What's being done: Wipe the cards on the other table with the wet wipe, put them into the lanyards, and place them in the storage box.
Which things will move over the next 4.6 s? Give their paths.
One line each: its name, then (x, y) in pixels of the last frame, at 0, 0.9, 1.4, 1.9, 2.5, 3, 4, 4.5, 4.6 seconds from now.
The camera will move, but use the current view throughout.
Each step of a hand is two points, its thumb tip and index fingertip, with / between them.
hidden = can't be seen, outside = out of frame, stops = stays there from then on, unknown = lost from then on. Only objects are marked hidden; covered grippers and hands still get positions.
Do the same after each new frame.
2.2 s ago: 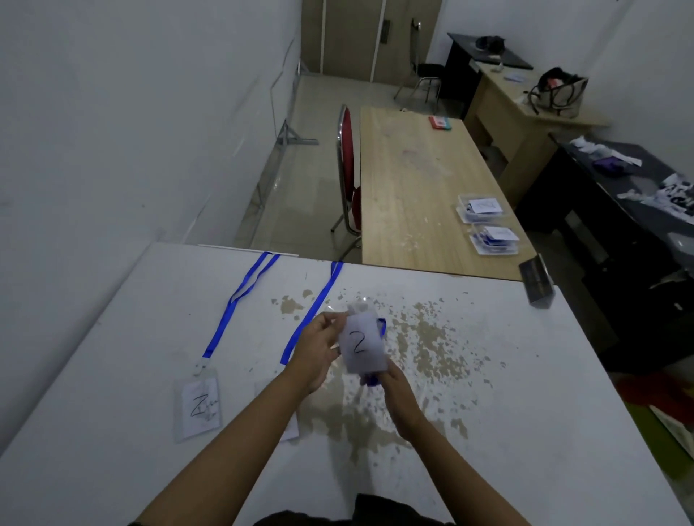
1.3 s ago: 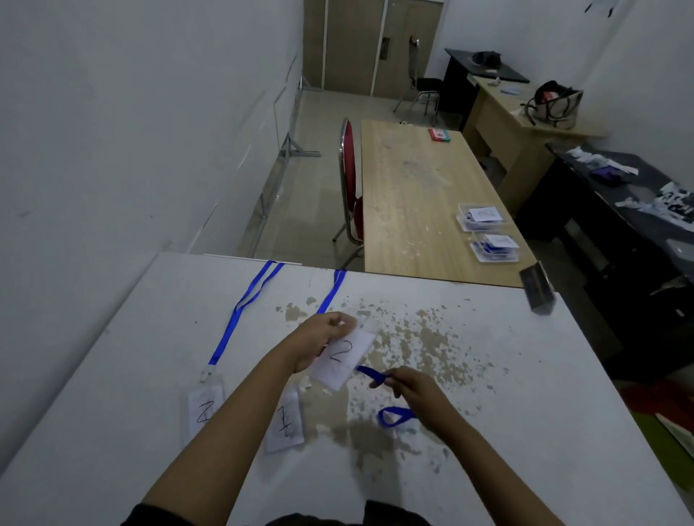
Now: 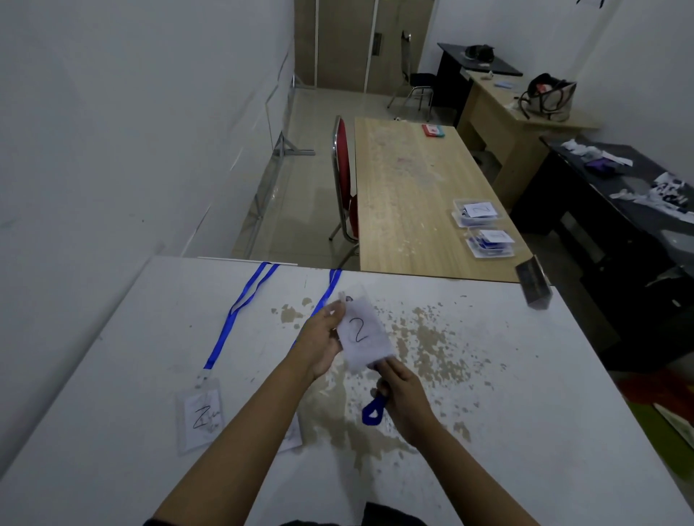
card marked 2 in holder with blue lanyard: (362, 332) (361, 392) (414, 371) (516, 414) outside outside outside (615, 228) (595, 216)
left hand: (344, 305)/(356, 302) (374, 364)/(383, 367) (403, 340)/(415, 338) (506, 379)/(508, 376) outside outside (673, 285)/(670, 289) (595, 229)/(588, 235) (574, 218)/(566, 223)
right hand: (378, 366)/(367, 357) (397, 358)/(396, 359) (428, 370)/(412, 356) (540, 409)/(516, 401) outside outside (687, 294)/(666, 294) (604, 228)/(587, 231) (584, 217)/(569, 220)

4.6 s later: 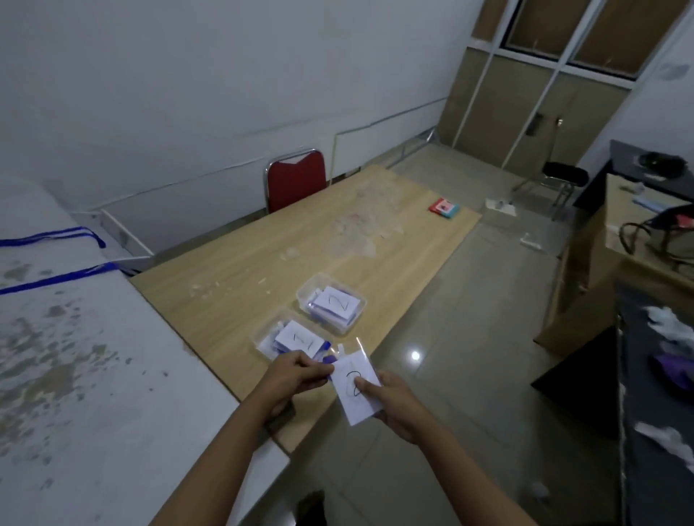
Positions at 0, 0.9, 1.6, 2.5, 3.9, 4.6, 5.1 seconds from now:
card marked 2 in holder with blue lanyard: (357, 386) (343, 293) (338, 301) stops
left hand: (332, 369)/(320, 368) (325, 295)/(329, 293) (322, 299)/(316, 301) (327, 292)/(314, 298) (197, 421)/(191, 416) outside unknown
right hand: (356, 379)/(351, 373) (350, 293)/(341, 297) (338, 292)/(336, 294) (343, 290)/(338, 292) (248, 368)/(236, 375) outside outside

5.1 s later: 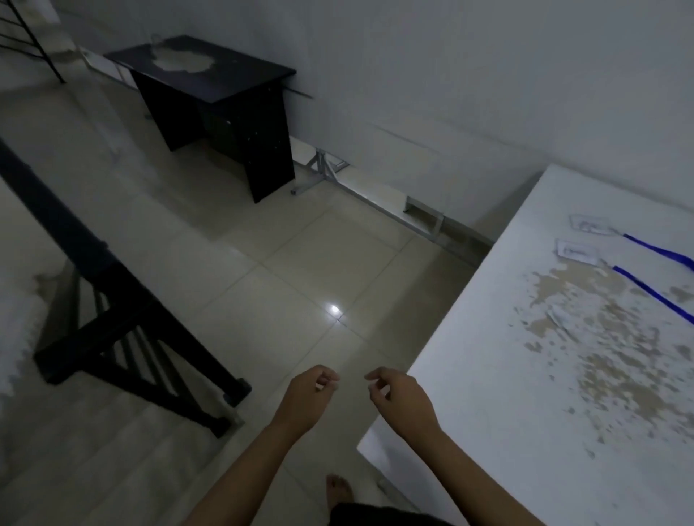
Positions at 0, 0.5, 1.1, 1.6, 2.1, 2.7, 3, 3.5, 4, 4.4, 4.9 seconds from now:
white wet wipe: (561, 323) (561, 323) (561, 323) (548, 311) (561, 251) (587, 217) (597, 218) (568, 236) (583, 246) (588, 249) (581, 250)
left hand: (331, 385)/(337, 384) (345, 269)/(353, 268) (423, 234)/(428, 236) (492, 213)/(498, 215) (564, 205)/(564, 211) (593, 208)/(587, 205) (605, 209)/(596, 218) (584, 228)/(588, 231) (553, 245)/(586, 248) (564, 247)/(596, 254) (548, 243)/(582, 255)
right hand: (371, 387)/(364, 378) (367, 290)/(364, 284) (464, 279)/(464, 277) (543, 296)/(555, 308) (574, 241)/(575, 243) (604, 213)/(600, 218) (610, 207)/(608, 217) (579, 238)/(578, 247) (585, 267)/(603, 264) (587, 273)/(600, 266) (586, 275)/(602, 268)

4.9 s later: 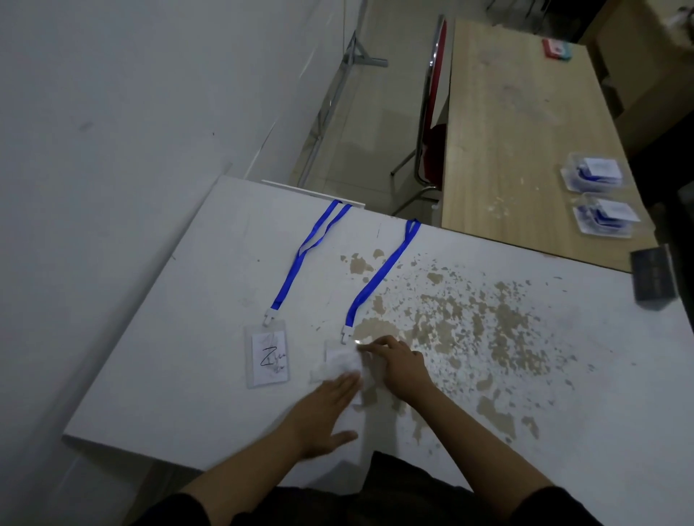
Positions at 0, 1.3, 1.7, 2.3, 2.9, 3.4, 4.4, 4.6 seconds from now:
white wet wipe: (335, 371) (326, 366) (335, 384) (328, 349) (326, 344) (332, 364) (342, 356) (325, 348)
left hand: (359, 429)/(359, 375) (345, 410)/(342, 364) (354, 437)/(355, 386) (349, 392)/(347, 350) (349, 386)/(345, 346) (349, 410)/(342, 364) (361, 410)/(357, 362) (349, 391)/(339, 347)
right hand: (389, 367)/(360, 345) (366, 409)/(363, 346) (367, 413)/(364, 346) (357, 407)/(364, 347) stops

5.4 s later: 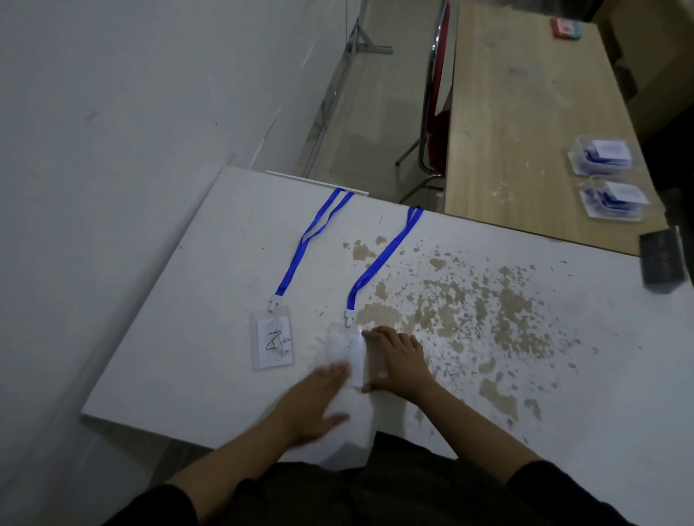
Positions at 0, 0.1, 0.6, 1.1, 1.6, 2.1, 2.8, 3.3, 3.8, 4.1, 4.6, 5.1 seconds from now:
white wet wipe: (337, 360) (337, 369) (337, 333) (338, 343) (334, 361) (338, 335) (333, 337) (328, 334) (340, 339) (345, 349) (333, 332) (318, 354)
left hand: (349, 410)/(348, 363) (352, 424)/(355, 379) (354, 384)/(352, 340) (356, 386)/(354, 344) (355, 415)/(354, 371) (355, 379)/(351, 338) (349, 379)/(353, 342) (345, 375)/(343, 338) (358, 373)/(356, 339) (358, 391)/(361, 359) (346, 355)/(347, 327) (334, 408)/(333, 379)
right hand: (361, 390)/(367, 332) (360, 389)/(367, 331) (361, 390)/(367, 331) (361, 389)/(368, 332) (359, 391)/(367, 332) (361, 390)/(369, 332) (360, 390)/(367, 332) (360, 391)/(367, 332) (360, 390)/(367, 332) (361, 390)/(368, 332) (360, 392)/(369, 333) (364, 354)/(367, 332)

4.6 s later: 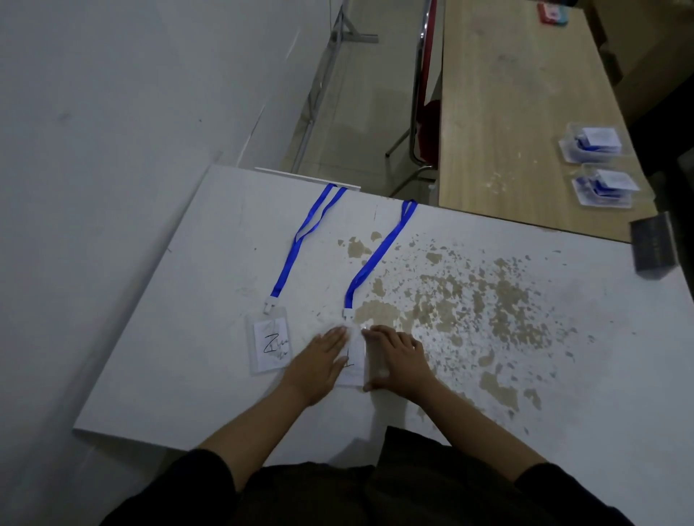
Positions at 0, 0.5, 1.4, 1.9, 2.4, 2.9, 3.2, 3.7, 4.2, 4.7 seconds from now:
card marked 1 in holder with blue lanyard: (349, 359) (349, 359) (352, 352) (378, 355) (391, 337) (372, 270) (357, 260) (349, 276) (382, 347) (393, 365)
white wet wipe: (332, 332) (318, 355) (288, 352) (293, 371) stops
left hand: (346, 354)/(346, 326) (335, 408)/(334, 379) (334, 348)/(329, 349) (376, 333)/(374, 326) (381, 299)/(382, 303) (351, 233)/(340, 225) (331, 218)/(335, 211) (345, 233)/(342, 226) (389, 287)/(396, 289) (399, 305)/(398, 297)
right hand: (361, 391)/(368, 331) (364, 353)/(366, 329) (364, 321)/(370, 303) (382, 310)/(372, 297) (435, 272)/(385, 300) (387, 321)/(373, 329) (372, 346)/(370, 345) (411, 316)/(385, 330) (415, 296)/(406, 294) (425, 293)/(420, 298)

